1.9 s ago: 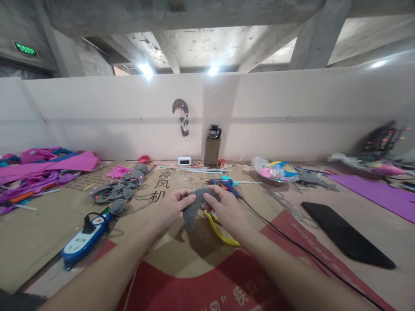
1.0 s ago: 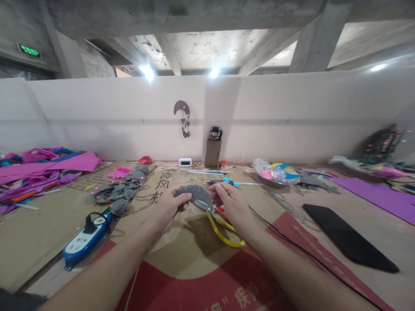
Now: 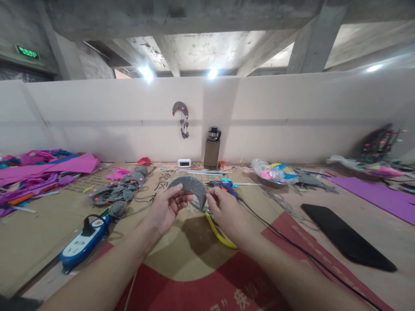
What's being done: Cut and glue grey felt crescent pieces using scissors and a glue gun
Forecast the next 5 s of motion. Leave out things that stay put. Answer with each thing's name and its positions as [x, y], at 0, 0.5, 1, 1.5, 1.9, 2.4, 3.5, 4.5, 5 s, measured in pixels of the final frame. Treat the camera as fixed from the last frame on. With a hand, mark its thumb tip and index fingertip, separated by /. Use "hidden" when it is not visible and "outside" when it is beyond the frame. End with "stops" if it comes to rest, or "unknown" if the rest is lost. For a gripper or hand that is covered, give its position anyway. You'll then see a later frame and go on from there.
grey felt crescent: [193, 186] [189, 187] [193, 191] [195, 193] [196, 193] [196, 191] [195, 192] [193, 193] [193, 196]
left hand: [184, 186]/[186, 189] [191, 192]/[191, 191] [197, 198]/[197, 200] [198, 200]/[198, 203] [199, 201]/[198, 204] [198, 199]/[196, 201] [197, 196]/[197, 201] [196, 195]/[194, 201] [200, 205]/[194, 212]
right hand: [208, 194]/[209, 203] [204, 197]/[204, 197] [204, 199]/[202, 201] [203, 199]/[205, 205] [203, 199]/[207, 206] [203, 200]/[204, 206] [207, 194]/[208, 203] [208, 202]/[206, 205] [207, 203]/[206, 206]

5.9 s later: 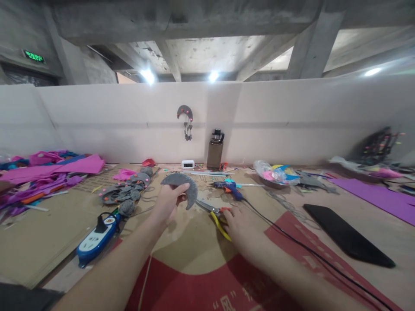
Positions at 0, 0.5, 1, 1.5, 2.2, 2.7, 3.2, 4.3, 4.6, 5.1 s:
yellow-handled scissors: [217, 215] [219, 194] [221, 208] [221, 207] [220, 208] [221, 205] [221, 208] stops
left hand: [191, 184]/[189, 184] [180, 178]/[177, 179] [184, 180]/[181, 181] [185, 180]/[183, 180] [185, 182]/[183, 183] [187, 181]/[185, 182] [185, 179]/[181, 187] stops
right hand: [228, 223]/[223, 215] [227, 208]/[216, 186] [223, 214]/[216, 199] [223, 212]/[217, 200] [225, 212]/[216, 201] [225, 215]/[217, 200] [223, 214]/[216, 201] [225, 214]/[218, 205] stops

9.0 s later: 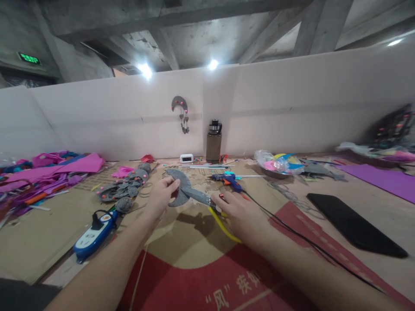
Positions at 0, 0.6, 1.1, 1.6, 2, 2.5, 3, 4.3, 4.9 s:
grey felt crescent: [184, 185] [181, 183] [179, 180] [177, 180] [177, 179] [178, 180] [177, 184] [178, 192] [180, 190]
yellow-handled scissors: [215, 206] [213, 205] [213, 205] [214, 207] [214, 206] [214, 207] [215, 206] [219, 198] [220, 198]
left hand: [183, 180]/[178, 188] [179, 177]/[174, 183] [178, 173]/[179, 170] [178, 175]/[176, 170] [180, 175]/[178, 175] [181, 175]/[178, 177] [179, 174]/[172, 179] [187, 183]/[187, 180] [188, 183]/[189, 180]
right hand: [222, 210]/[213, 199] [219, 212]/[211, 201] [221, 214]/[209, 200] [220, 212]/[212, 203] [219, 210]/[212, 202] [222, 211]/[212, 201] [222, 211]/[212, 202] [227, 202]/[219, 192] [226, 202]/[218, 192]

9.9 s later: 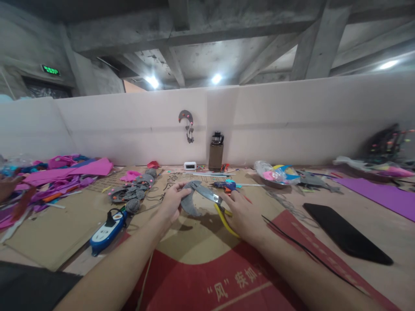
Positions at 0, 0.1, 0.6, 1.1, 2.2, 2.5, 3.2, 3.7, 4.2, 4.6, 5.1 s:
left hand: [193, 190]/[190, 184] [194, 190]/[191, 184] [194, 190]/[191, 184] [190, 189]/[189, 184] [195, 191]/[193, 186] [195, 190]/[193, 186] [196, 190]/[193, 186] [196, 190]/[194, 185] [195, 189]/[193, 185] [191, 186]/[188, 183] [187, 183]/[186, 185]

